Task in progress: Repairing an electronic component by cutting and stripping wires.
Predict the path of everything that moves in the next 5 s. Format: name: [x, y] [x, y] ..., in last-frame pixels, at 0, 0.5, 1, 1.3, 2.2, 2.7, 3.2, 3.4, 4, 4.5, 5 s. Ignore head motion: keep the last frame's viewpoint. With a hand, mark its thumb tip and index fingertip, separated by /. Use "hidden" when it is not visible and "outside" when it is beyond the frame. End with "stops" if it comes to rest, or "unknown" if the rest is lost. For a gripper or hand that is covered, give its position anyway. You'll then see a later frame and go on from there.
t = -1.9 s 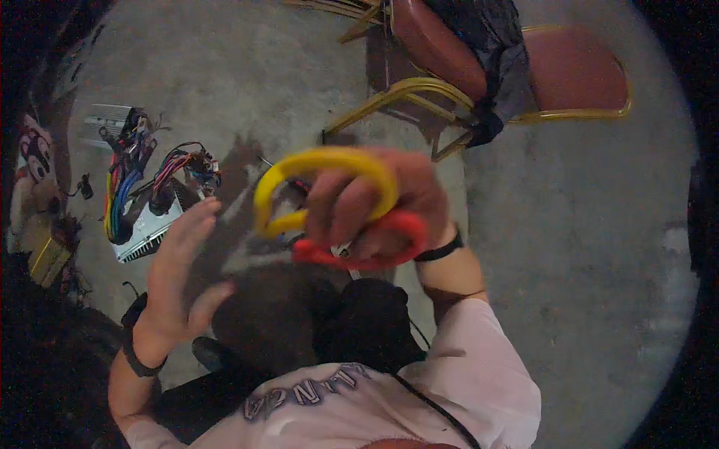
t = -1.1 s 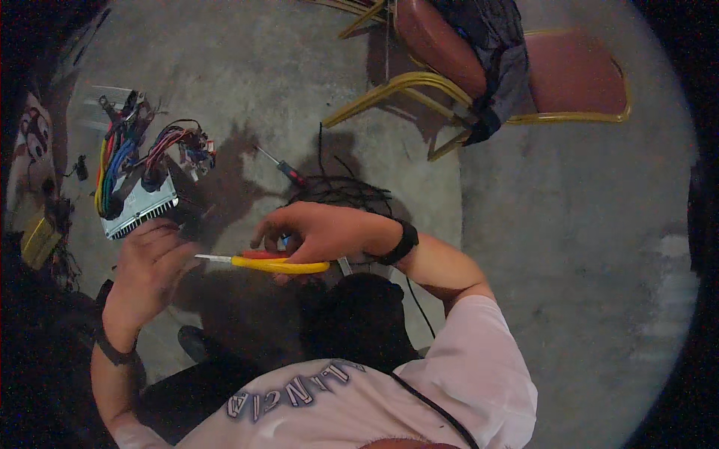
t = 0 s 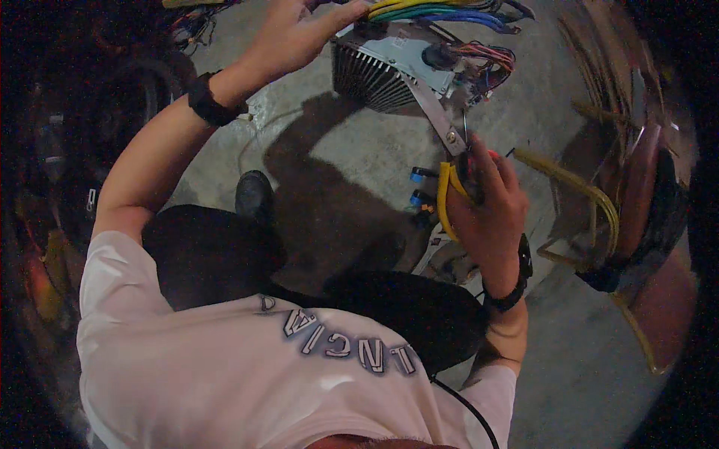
scissors with red and yellow handles: [461, 159] [444, 142] [444, 145] [445, 144] [464, 152] [462, 157] [456, 156] [456, 154] [454, 150] stops
finned metal controller box with colored wires: [398, 63] [390, 60] [386, 58] [382, 57] [402, 57] [400, 58] [400, 59] [398, 59] stops
left hand: [362, 8]/outside outside outside [347, 2]/outside [372, 39]/outside [374, 42]/outside [371, 44]/outside [367, 43]/outside [367, 41]/outside [375, 40]/outside [368, 43]/outside
right hand: [448, 183]/[473, 134] [436, 173]/[455, 119] [444, 174]/[454, 121] [441, 178]/[459, 120] [453, 178]/[475, 124] [460, 184]/[475, 130] [452, 183]/[468, 132] [454, 181]/[467, 128] [446, 176]/[466, 123] [445, 183]/[464, 127] [442, 172]/[464, 125]

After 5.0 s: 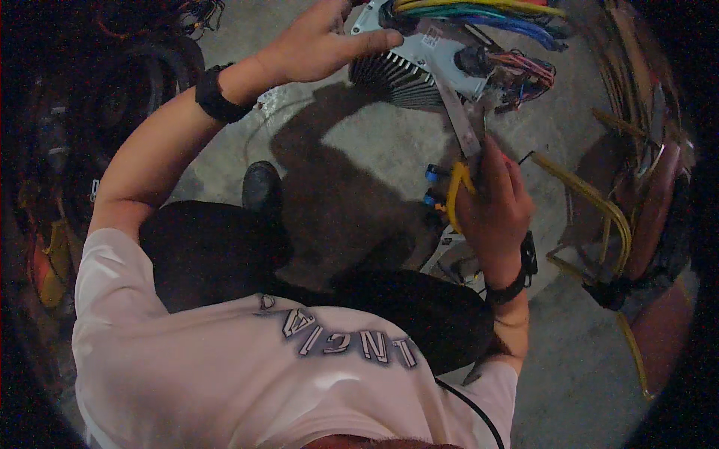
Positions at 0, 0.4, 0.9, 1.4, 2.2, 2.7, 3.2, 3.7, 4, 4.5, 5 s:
scissors with red and yellow handles: [474, 159] [471, 177] [452, 174] [447, 177] [456, 188] [446, 195] [487, 176] [482, 162] [480, 164] [482, 173] [493, 160]
finned metal controller box with colored wires: [419, 57] [420, 63] [404, 65] [402, 65] [413, 74] [418, 66] [423, 57] [420, 54] [419, 53] [422, 55] [425, 54]
left hand: [398, 39]/outside [399, 47]/outside [383, 53]/outside [378, 54]/outside [395, 66]/outside unknown
right hand: [461, 182]/[490, 137] [456, 201]/[485, 153] [441, 199]/[466, 152] [438, 201]/[461, 154] [446, 214]/[472, 167] [433, 225]/[463, 176] [486, 208]/[500, 153] [475, 189]/[492, 137] [473, 191]/[491, 139] [485, 200]/[496, 148] [494, 181]/[505, 133]

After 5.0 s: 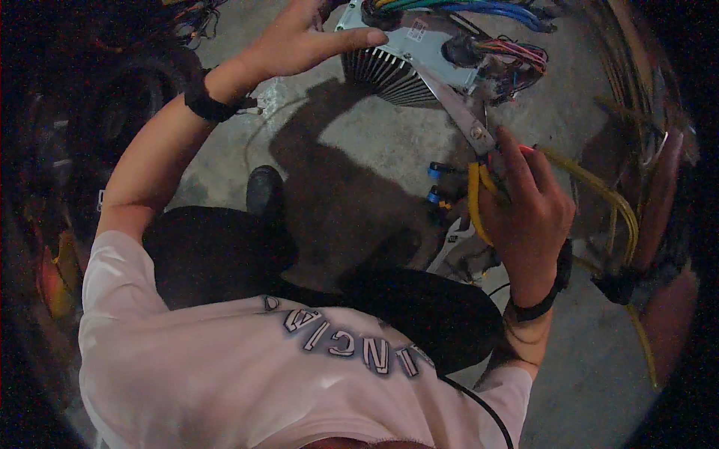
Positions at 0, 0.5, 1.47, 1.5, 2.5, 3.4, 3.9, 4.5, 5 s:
scissors with red and yellow handles: [488, 157] [470, 150] [483, 136] [483, 136] [488, 126] [480, 129] [478, 126] [484, 140] [487, 147]
finned metal controller box with colored wires: [407, 51] [401, 54] [404, 52] [404, 52] [408, 51] [407, 52] [399, 50] [384, 44] [384, 44]
left hand: [380, 40]/outside [383, 50]/outside [388, 52]/outside [388, 53]/outside [388, 45]/outside [391, 43]/outside [368, 49]/outside [466, 147]/[461, 151] [499, 124]/[471, 156]
right hand: [491, 179]/[498, 127] [478, 175]/[486, 126] [486, 159]/[492, 111] [487, 158]/[492, 109] [488, 143]/[492, 100] [485, 150]/[491, 102] [483, 146]/[488, 97] [476, 160]/[496, 112] [481, 173]/[496, 121]

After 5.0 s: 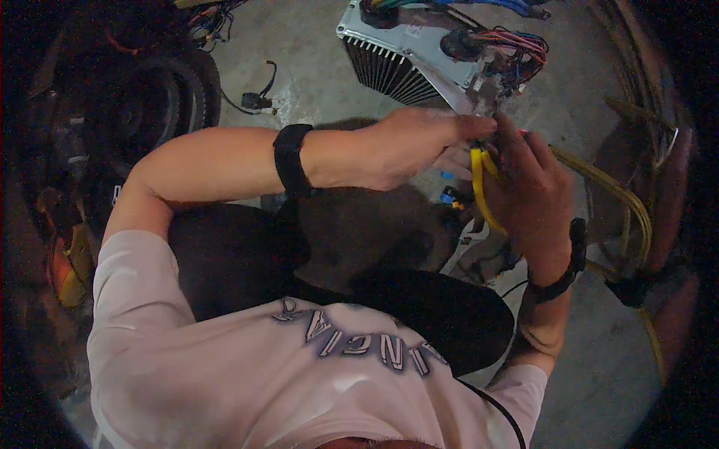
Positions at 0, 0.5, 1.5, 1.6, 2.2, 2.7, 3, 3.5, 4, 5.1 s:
scissors with red and yellow handles: [489, 140] [488, 136] [479, 146] [478, 145] [470, 131] [499, 133] [509, 134] [516, 137] [520, 141] [514, 136]
screwdriver with black and red handle: hidden hidden hidden hidden [498, 137] [576, 123] [668, 116] [599, 72] [568, 19] [558, 11]
left hand: [497, 115]/[472, 149] [493, 110]/[506, 119] [459, 75]/[484, 90] [460, 77]/[481, 94] [451, 62]/[436, 95] [474, 64]/[474, 88] [489, 74]/[483, 97] [501, 77]/[497, 101] [502, 79]/[511, 110] [509, 78]/[506, 110]
right hand: [486, 167]/[497, 114] [491, 159]/[498, 106] [496, 168]/[501, 95] [499, 175]/[504, 103] [488, 146]/[494, 145] [556, 145]/[560, 135] unknown

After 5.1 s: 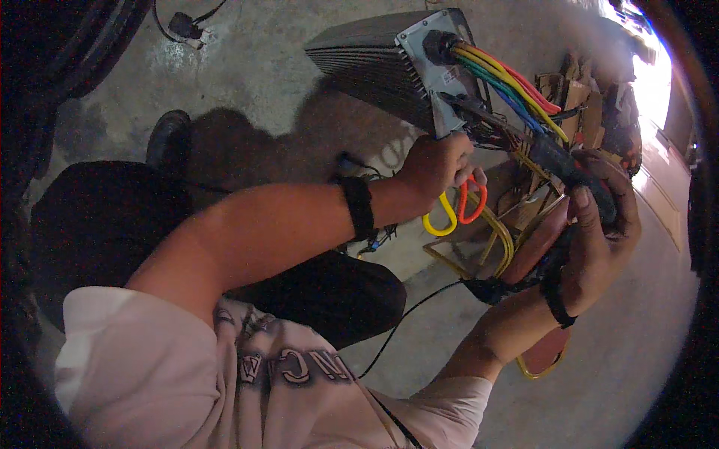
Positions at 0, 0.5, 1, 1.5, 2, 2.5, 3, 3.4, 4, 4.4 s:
screwdriver with black and red handle: [544, 150] [538, 145] [537, 145] [538, 144] [533, 142] [529, 156] [527, 146] [526, 146] [534, 153] [531, 159]
right hand: [580, 185]/[592, 159] [576, 178]/[589, 152] [571, 183]/[586, 155] [568, 183]/[586, 150] [566, 188]/[583, 156] [559, 214]/[572, 186] [564, 202]/[589, 175] [569, 200]/[579, 159] [566, 185]/[575, 159] [573, 200]/[563, 159]

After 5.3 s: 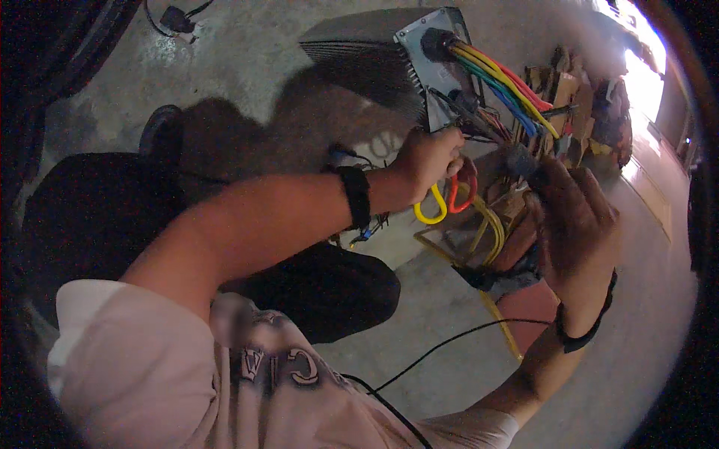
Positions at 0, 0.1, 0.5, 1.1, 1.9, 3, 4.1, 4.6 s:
scissors with red and yellow handles: [444, 175] [446, 177] [443, 176] [440, 223] hidden [314, 135] stops
finned metal controller box with colored wires: [402, 66] [402, 66] [402, 66] [402, 66] [402, 66] [402, 66] [421, 111] [413, 111]
screwdriver with black and red handle: [517, 158] [518, 163] [512, 158] [515, 155] [513, 158] [507, 161] [505, 185] [503, 181]
left hand: [457, 133]/[456, 144] [464, 136]/[461, 148] [461, 137]/[463, 152] [465, 208]/[451, 222] [319, 148]/[314, 136] [326, 94]/[320, 79] [488, 107]/[472, 50] [460, 107]/[457, 42]
right hand: [542, 202]/[547, 158] [536, 203]/[546, 166] [543, 193]/[550, 159] [541, 195]/[541, 161] [529, 193]/[536, 168] [525, 196]/[532, 163] [522, 219]/[531, 179] [518, 215]/[526, 183]

